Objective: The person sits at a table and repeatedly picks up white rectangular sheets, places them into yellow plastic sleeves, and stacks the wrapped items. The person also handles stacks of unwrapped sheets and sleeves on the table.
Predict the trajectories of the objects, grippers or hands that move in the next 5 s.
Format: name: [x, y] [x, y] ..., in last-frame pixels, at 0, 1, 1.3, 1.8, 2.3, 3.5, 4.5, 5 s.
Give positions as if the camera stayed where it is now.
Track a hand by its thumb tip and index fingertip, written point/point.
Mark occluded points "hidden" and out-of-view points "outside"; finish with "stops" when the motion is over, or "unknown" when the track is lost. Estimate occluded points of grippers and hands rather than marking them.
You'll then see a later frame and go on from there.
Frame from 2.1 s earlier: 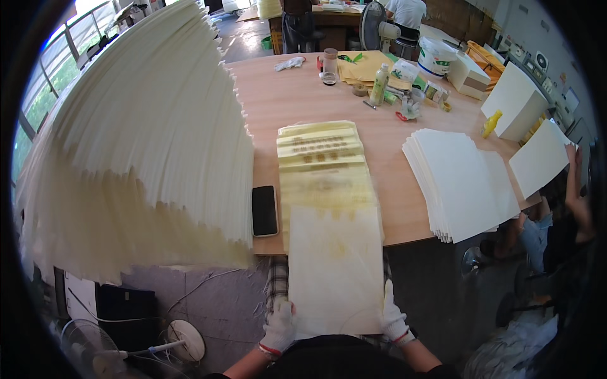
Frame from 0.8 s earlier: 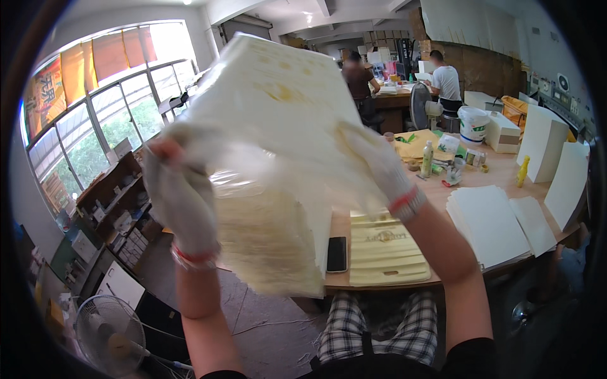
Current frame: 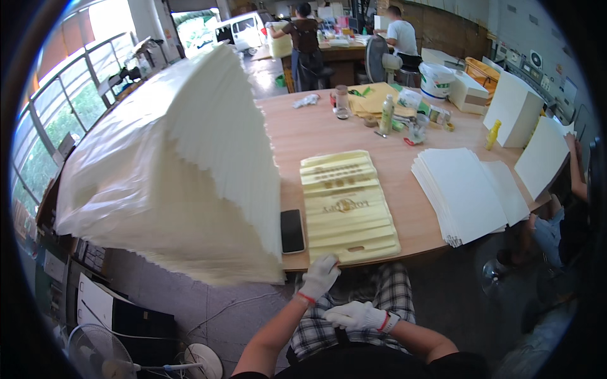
yellow plastic sleeve: [347, 204] [345, 211] [345, 201] [357, 207] [349, 208] [348, 207] [358, 247] [357, 274]
white rectangular sheets: [462, 192] [462, 192] [462, 192] [465, 192] [464, 197] [389, 258] [360, 274] [357, 279]
left hand: [335, 265]/[335, 263] [333, 201]/[337, 202] [362, 196]/[361, 186] [357, 234]/[356, 212] [420, 270]/[423, 265] [395, 248]/[398, 236] [329, 299]/[318, 285] [327, 338]/[322, 335]
right hand: [332, 318]/[326, 316] [373, 244]/[380, 237] [345, 229]/[346, 220] [452, 245]/[466, 222] [456, 247]/[457, 242] [405, 290]/[408, 277] [398, 284]/[393, 277] [400, 332]/[399, 329]

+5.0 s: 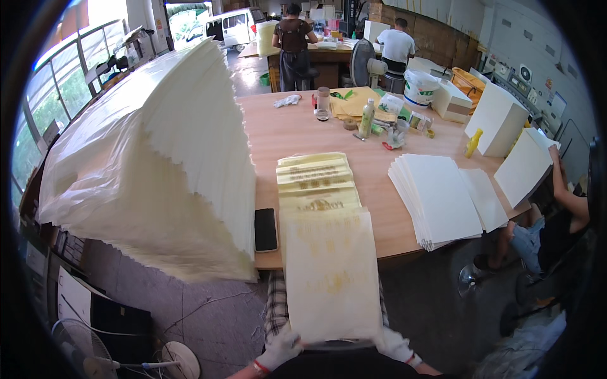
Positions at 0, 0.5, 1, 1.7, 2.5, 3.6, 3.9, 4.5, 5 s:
yellow plastic sleeve: [332, 275] [325, 252] [327, 251] [336, 273] [350, 255] [95, 137] stops
white rectangular sheets: [332, 280] [327, 255] [328, 254] [338, 275] [353, 259] hidden hidden hidden hidden
left hand: [302, 337]/[297, 334] [287, 313]/[282, 302] [294, 311]/[290, 302] [307, 324]/[301, 317] [337, 297]/[340, 296] [285, 278]/[286, 275] [329, 254]/[324, 249] [318, 213]/[317, 221] [343, 195]/[341, 185]
right hand: [375, 334]/[375, 330] [372, 210]/[369, 216] [367, 207]/[369, 203] [372, 315]/[380, 294] [379, 288]/[376, 282] [295, 305]/[288, 305] [340, 310]/[333, 308] [342, 237]/[341, 238] [322, 235]/[325, 223]

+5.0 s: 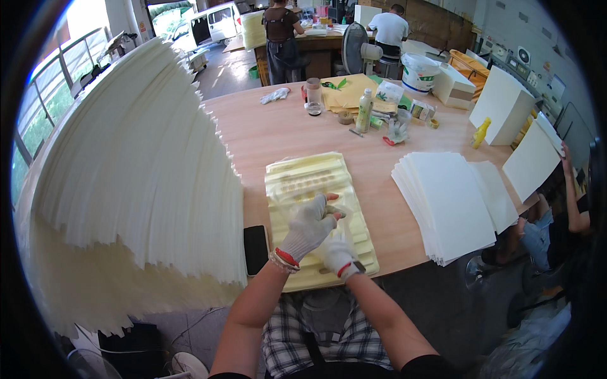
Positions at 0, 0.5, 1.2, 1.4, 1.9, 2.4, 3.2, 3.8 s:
yellow plastic sleeve: [318, 218] [328, 227] [317, 230] [317, 230] [312, 231] [326, 226] [333, 287] [336, 284]
white rectangular sheets: [451, 201] [452, 201] [421, 273] [412, 276] [382, 260] [335, 276] [334, 307] [337, 284]
left hand: [337, 213]/[335, 200] [325, 256]/[323, 233] [388, 297]/[393, 285] [378, 312]/[376, 282] [321, 234]/[306, 214] [354, 290]/[357, 272] [297, 341]/[290, 332] [294, 348]/[297, 346]
right hand: [318, 249]/[320, 235] [434, 258]/[448, 232] [409, 322]/[409, 310] [440, 285]/[430, 283] [392, 305]/[394, 291] [376, 268]/[387, 259] [371, 325]/[372, 305] [393, 340]/[390, 329]

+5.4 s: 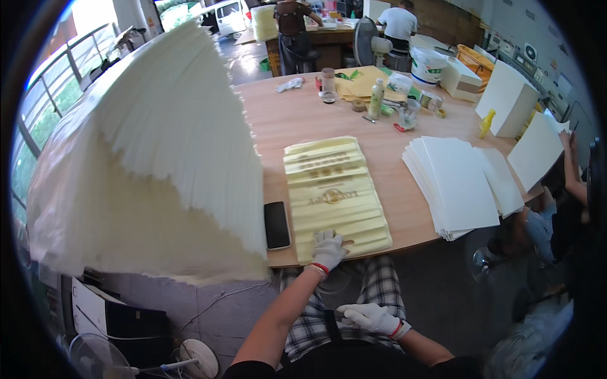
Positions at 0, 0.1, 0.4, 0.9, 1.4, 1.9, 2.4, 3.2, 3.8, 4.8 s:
yellow plastic sleeve: [334, 196] [334, 196] [348, 189] [344, 190] [343, 189] [347, 199] [347, 199] [339, 199] [345, 217] [353, 272]
white rectangular sheets: [458, 183] [458, 183] [458, 183] [458, 183] [458, 183] [467, 184] [439, 253] [391, 242] [350, 244] [355, 276]
left hand: [346, 247]/[342, 242] [348, 245]/[342, 240] [344, 241]/[339, 241] [337, 186]/[340, 184] [353, 205]/[352, 183] [381, 264]/[387, 253] [392, 278]/[402, 262] [353, 194]/[343, 184] [336, 235]/[341, 223] [322, 334]/[327, 324]
right hand: [344, 316]/[337, 313] [355, 312]/[348, 309] [358, 274]/[352, 268] [369, 230]/[376, 222] [357, 250]/[356, 240] [454, 219]/[469, 196] [447, 277]/[441, 267] [408, 282]/[408, 273] [388, 230]/[394, 217] [389, 328]/[388, 312]

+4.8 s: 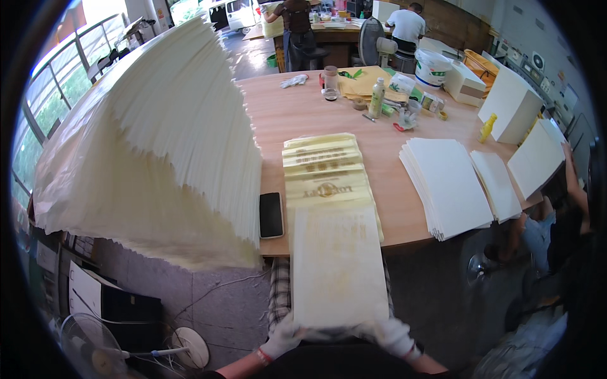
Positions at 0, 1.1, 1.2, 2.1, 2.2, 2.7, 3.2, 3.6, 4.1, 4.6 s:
yellow plastic sleeve: [339, 265] [74, 112] [81, 118] [77, 121] stops
white rectangular sheets: [339, 268] [88, 106] [92, 114] hidden hidden hidden hidden hidden hidden hidden
white rectangular sheets: hidden hidden hidden [451, 185] [451, 185] [451, 185] [451, 185] [451, 182] [453, 181] [414, 248]
left hand: [305, 326]/[310, 316] [31, 179]/[31, 172] [44, 197]/[45, 187] [337, 242]/[330, 239] [336, 240]/[329, 237] [313, 189]/[317, 190] [339, 188]/[340, 178] [331, 217]/[326, 195] [403, 281]/[406, 277] [377, 285]/[381, 260]
right hand: [374, 324]/[374, 308] [112, 63]/[137, 64] [114, 71]/[139, 73] [366, 265]/[359, 263] [354, 259]/[348, 256] [349, 226]/[350, 223] [323, 219]/[326, 212] [436, 235]/[450, 216] [455, 221]/[455, 217] [441, 270]/[433, 266]

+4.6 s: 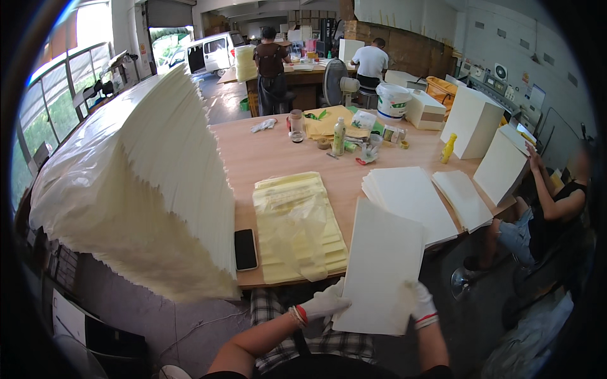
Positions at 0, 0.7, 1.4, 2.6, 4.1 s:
white rectangular sheets: [381, 268] [369, 243] [314, 242] [378, 240] [353, 221]
left hand: [349, 305]/[350, 282] [324, 297]/[323, 279] [274, 295]/[270, 274] [300, 256]/[340, 255] [302, 249]/[301, 225]
right hand: [413, 284]/[404, 282] [426, 251]/[418, 249] [441, 200]/[451, 190] [407, 250]/[405, 241] [439, 240]/[443, 222]

